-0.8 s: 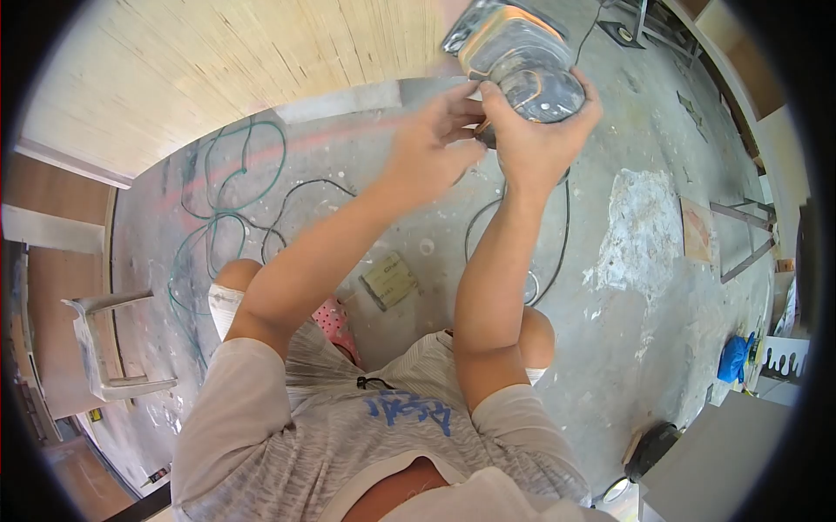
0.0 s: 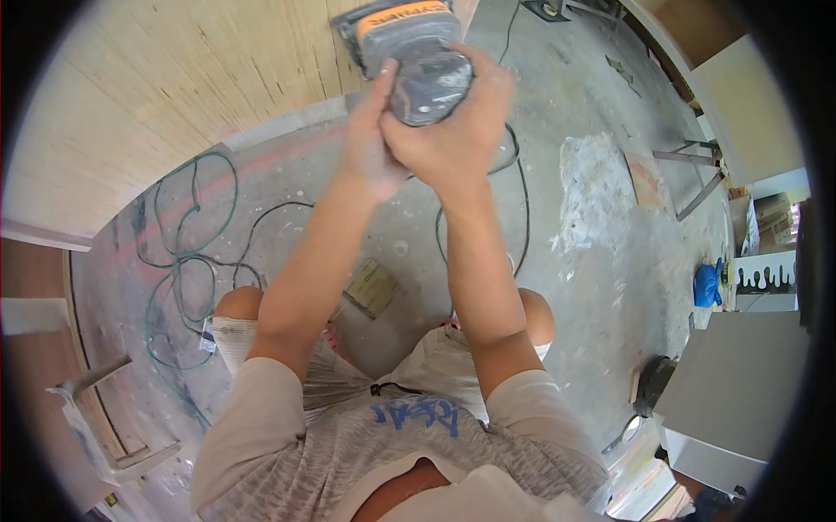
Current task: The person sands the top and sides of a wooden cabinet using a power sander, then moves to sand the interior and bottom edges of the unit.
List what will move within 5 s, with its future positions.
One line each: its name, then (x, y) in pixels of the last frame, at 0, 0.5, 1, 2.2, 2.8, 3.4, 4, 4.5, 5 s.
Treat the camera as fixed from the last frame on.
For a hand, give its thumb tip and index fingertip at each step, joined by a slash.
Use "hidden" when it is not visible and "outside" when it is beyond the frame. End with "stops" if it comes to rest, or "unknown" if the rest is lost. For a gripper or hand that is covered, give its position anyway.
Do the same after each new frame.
grey and orange power sander: (413, 55) (437, 80) (445, 88) (441, 91) (438, 30) (460, 22) (457, 5) outside outside
left hand: (378, 67)/(421, 65) (414, 89)/(441, 95) (424, 94)/(451, 101) (415, 92)/(453, 102) (398, 24)/(464, 43) (320, 155)/(338, 149) (244, 132)/(257, 111) (247, 131)/(257, 111) (252, 130)/(259, 111)
right hand: (392, 98)/(453, 47) (418, 118)/(480, 85) (423, 124)/(484, 99) (422, 121)/(480, 95) (427, 90)/(503, 19) (460, 65)/(545, 17) (459, 53)/outside (487, 6)/outside (459, 34)/outside

